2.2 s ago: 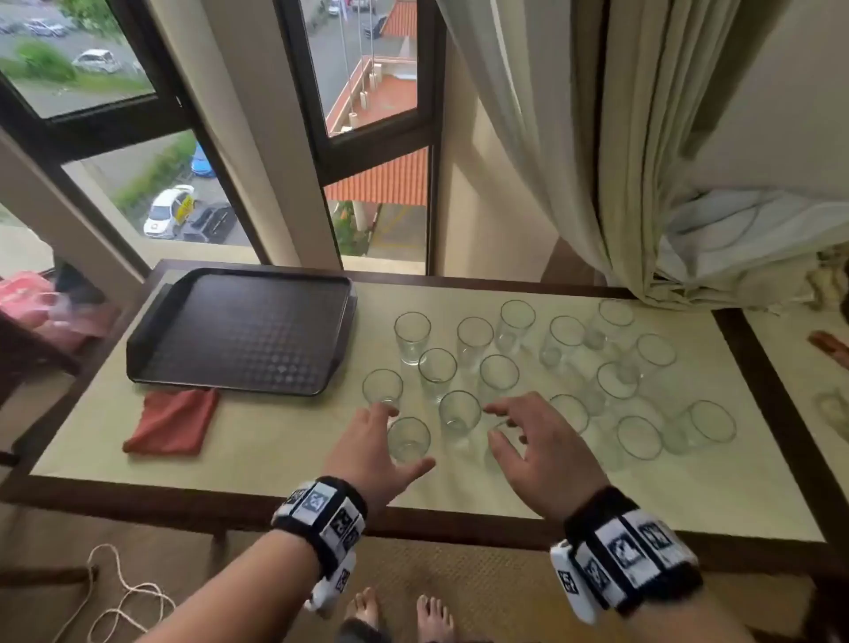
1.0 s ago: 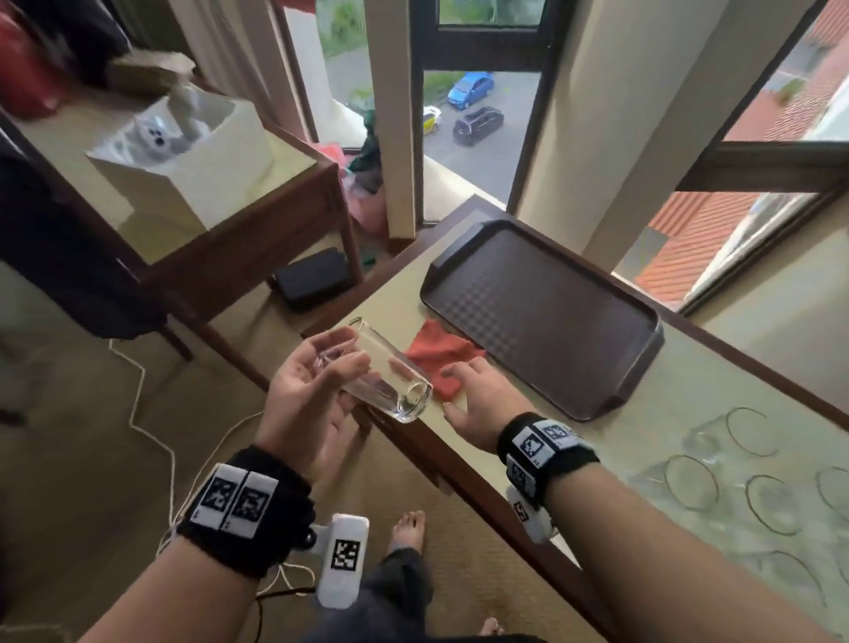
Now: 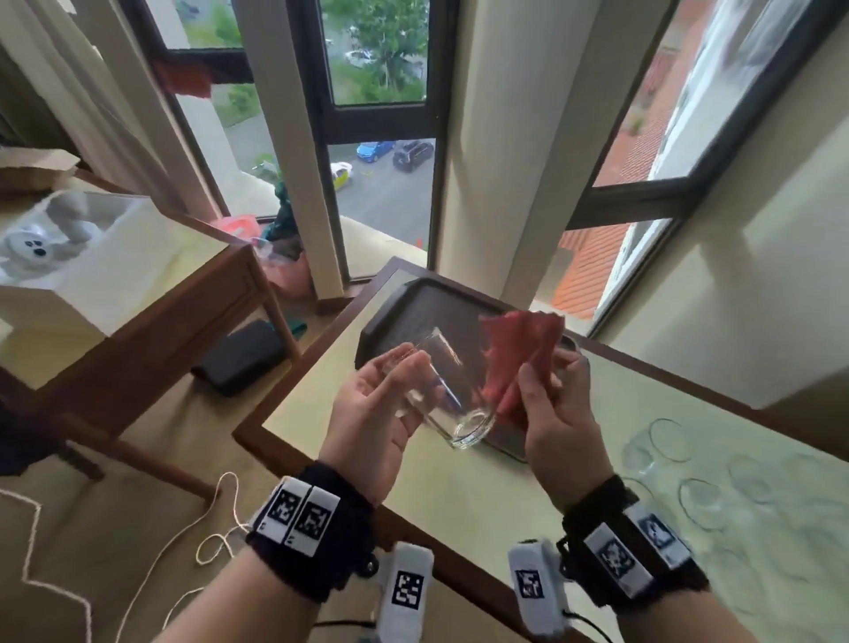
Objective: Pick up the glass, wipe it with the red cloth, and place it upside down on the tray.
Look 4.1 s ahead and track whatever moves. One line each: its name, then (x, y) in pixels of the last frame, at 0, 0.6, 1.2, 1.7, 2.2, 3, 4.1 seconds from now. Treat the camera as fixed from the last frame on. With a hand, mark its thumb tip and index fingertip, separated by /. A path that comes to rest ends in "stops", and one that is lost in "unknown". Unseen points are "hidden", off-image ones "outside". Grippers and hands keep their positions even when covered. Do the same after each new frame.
clear drinking glass: (446, 390) (769, 435) outside outside outside outside outside
red cloth: (519, 358) (726, 440) outside (793, 470) (804, 407) outside (848, 400)
left hand: (421, 362)/(414, 350) (810, 358)/(739, 361) outside outside (838, 356)/outside outside outside
right hand: (524, 370)/(531, 361) (844, 553)/outside outside outside outside outside outside

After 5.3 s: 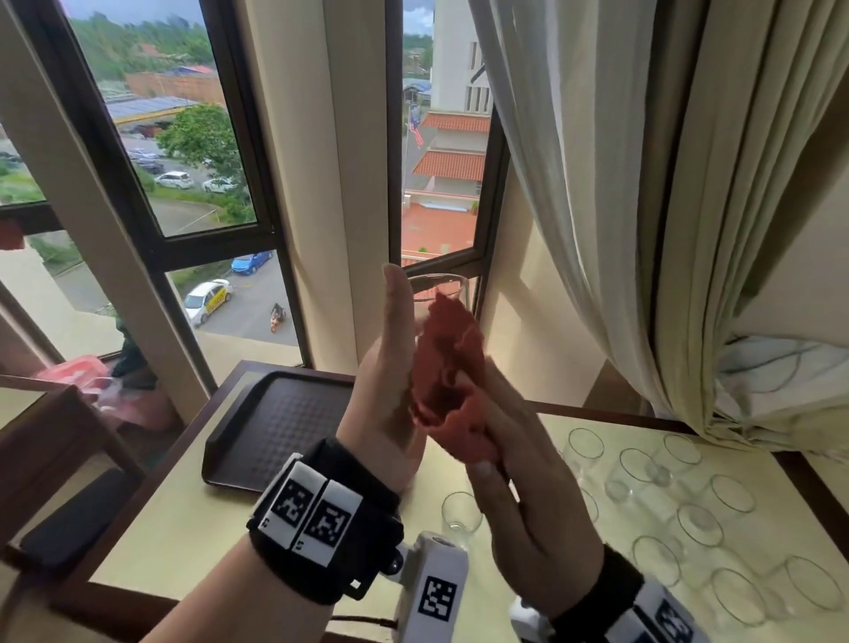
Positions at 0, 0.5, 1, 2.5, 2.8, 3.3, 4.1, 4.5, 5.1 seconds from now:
clear drinking glass: (435, 345) (455, 371) (452, 370) (447, 362) (457, 363) (446, 357) (450, 362) (437, 361) (442, 362)
red cloth: (448, 378) (499, 312) (501, 323) (464, 384) (510, 331) (492, 349) (494, 303) (480, 374) (483, 391)
left hand: (423, 279)/(464, 342) (427, 308)/(484, 337) (413, 307)/(484, 340) (401, 302)/(467, 339) (421, 306)/(488, 343) (403, 298)/(469, 338) (430, 297)/(486, 334) (397, 303)/(459, 336) (396, 299)/(457, 333)
right hand: (483, 450)/(465, 378) (508, 373)/(487, 315) (509, 374)/(497, 315) (481, 447)/(475, 381) (511, 362)/(505, 304) (498, 387)/(492, 326) (502, 362)/(487, 300) (486, 417)/(474, 357) (488, 438)/(478, 374)

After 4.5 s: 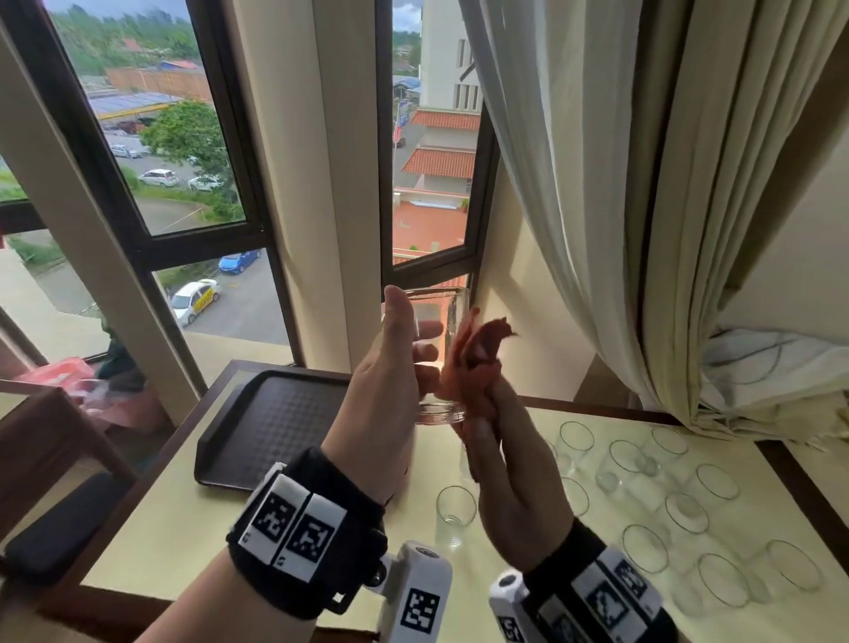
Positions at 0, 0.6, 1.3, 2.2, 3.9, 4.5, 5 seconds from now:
clear drinking glass: (431, 355) (436, 356) (441, 358) (441, 363) (453, 354) (468, 349) (465, 344)
red cloth: (474, 367) (477, 384) (484, 377) (476, 317) (498, 340) (517, 329) (507, 362)
left hand: (391, 298)/(452, 330) (391, 294)/(451, 328) (457, 311)/(442, 338) (412, 287)/(475, 318) (412, 296)/(481, 342) (424, 288)/(493, 336) (477, 320)/(469, 329)
right hand: (480, 409)/(468, 350) (482, 430)/(472, 367) (495, 404)/(486, 340) (488, 387)/(467, 326) (512, 359)/(499, 304) (531, 352)/(513, 292) (526, 373)/(506, 323)

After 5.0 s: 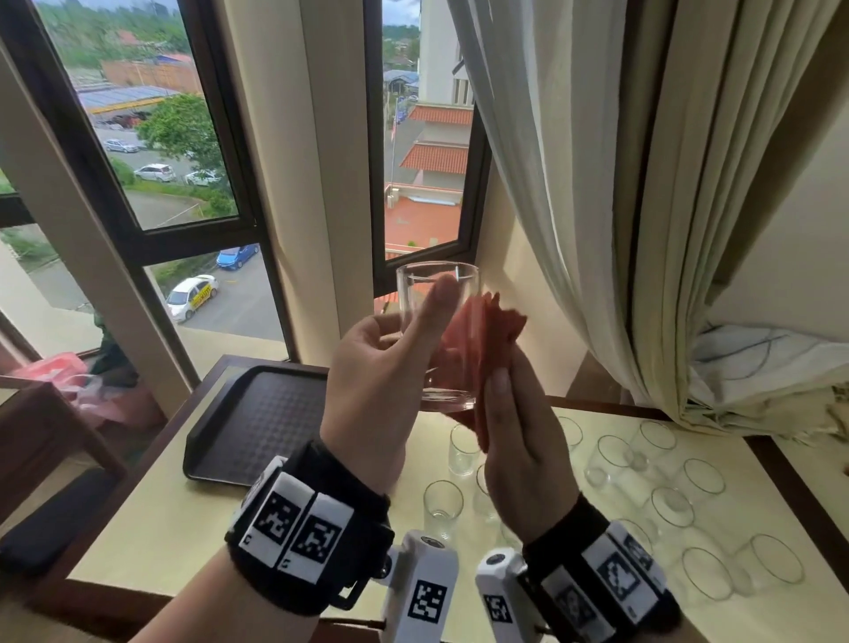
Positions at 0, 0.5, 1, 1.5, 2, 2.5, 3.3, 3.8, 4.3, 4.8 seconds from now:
clear drinking glass: (440, 337) (431, 337) (431, 333) (438, 330) (504, 341) (482, 386) (470, 363) (476, 358) (466, 359) (428, 321)
red cloth: (483, 355) (469, 358) (447, 354) (469, 336) (498, 377) (519, 354) (507, 362) (516, 342) (510, 321) (488, 348)
left hand: (449, 312)/(447, 323) (382, 285)/(456, 333) (391, 294)/(463, 333) (433, 278)/(478, 323) (531, 374)/(492, 295) (520, 441)/(481, 334) (490, 388)/(420, 316) (493, 383)/(420, 314) (471, 357)/(474, 364) (420, 301)/(479, 313)
right hand: (501, 367)/(482, 316) (468, 410)/(458, 346) (456, 414)/(451, 347) (484, 392)/(475, 325) (537, 360)/(488, 346) (554, 311)/(499, 320) (553, 334)/(494, 335) (559, 305)/(507, 311) (527, 333)/(518, 287) (482, 383)/(479, 348)

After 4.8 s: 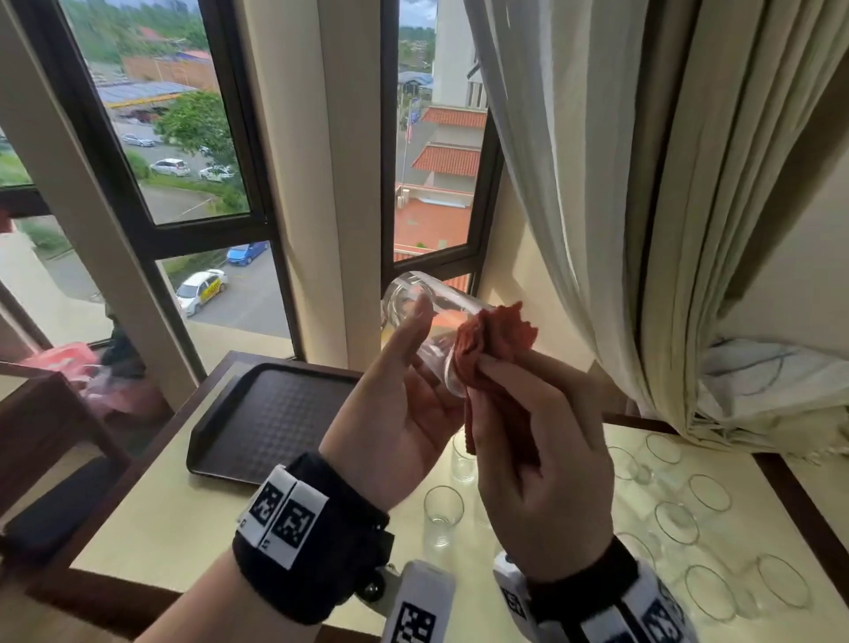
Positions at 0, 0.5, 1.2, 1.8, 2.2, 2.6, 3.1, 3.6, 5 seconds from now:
clear drinking glass: (435, 329) (467, 335) (451, 329) (448, 326) (444, 328) (445, 343) (447, 361) (445, 358) (366, 385)
red cloth: (495, 358) (465, 375) (454, 345) (446, 362) (468, 374) (514, 368) (443, 404) (436, 395) (456, 452)
left hand: (428, 309)/(487, 321) (456, 326)/(471, 334) (433, 330)/(450, 330) (441, 328)/(454, 326) (446, 339)/(464, 322) (386, 273)/(444, 325) (416, 318)/(443, 337) (400, 323)/(433, 328) (331, 370)/(348, 362)
right hand: (488, 394)/(486, 358) (461, 391)/(430, 299) (438, 372)/(411, 298) (433, 355)/(418, 287) (487, 334)/(445, 330) (438, 384)/(439, 370) (413, 453)/(413, 322) (443, 433)/(402, 329) (446, 486)/(433, 421)

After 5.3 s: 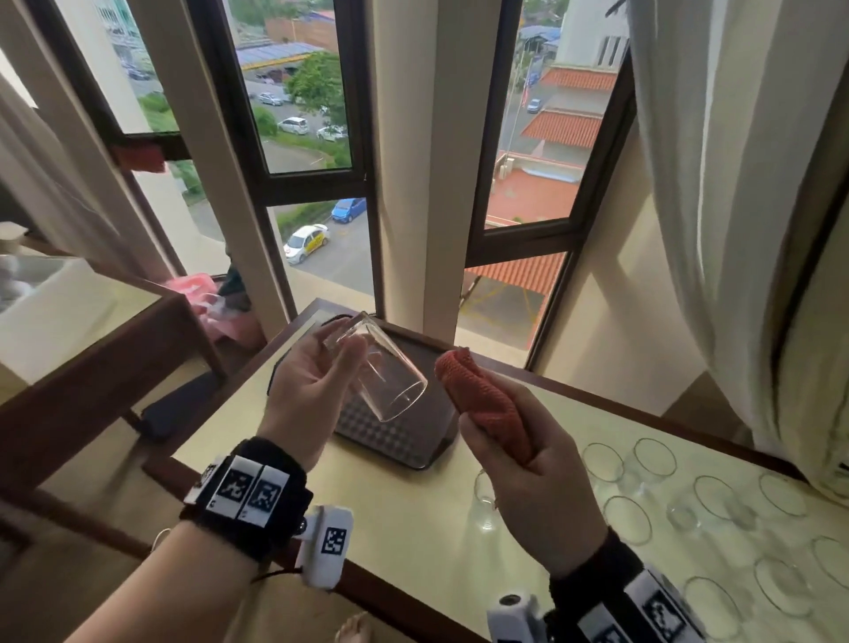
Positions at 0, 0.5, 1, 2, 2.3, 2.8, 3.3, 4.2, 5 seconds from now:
clear drinking glass: (378, 367) (321, 321) (335, 317) (344, 318) stops
red cloth: (483, 402) (386, 370) (407, 386) (516, 378) (566, 426) (611, 482) (632, 382) (687, 263) (617, 315)
clear drinking glass: (487, 501) (487, 501) (487, 501) (487, 501) (487, 501) (489, 493) (545, 401) (591, 311) (583, 262)
left hand: (363, 344)/(356, 330) (339, 314)/(321, 291) (349, 315)/(336, 300) (377, 309)/(365, 301) (481, 498)/(489, 436) (512, 517)/(490, 463) (545, 392)/(534, 360) (575, 248)/(610, 252) (572, 199)/(605, 216)
right hand: (463, 426)/(469, 380) (384, 387)/(377, 352) (401, 399)/(395, 369) (513, 382)/(522, 356) (559, 427)/(570, 399) (598, 491)/(607, 453) (620, 390)/(636, 352) (646, 307)/(688, 206) (593, 351)/(631, 254)

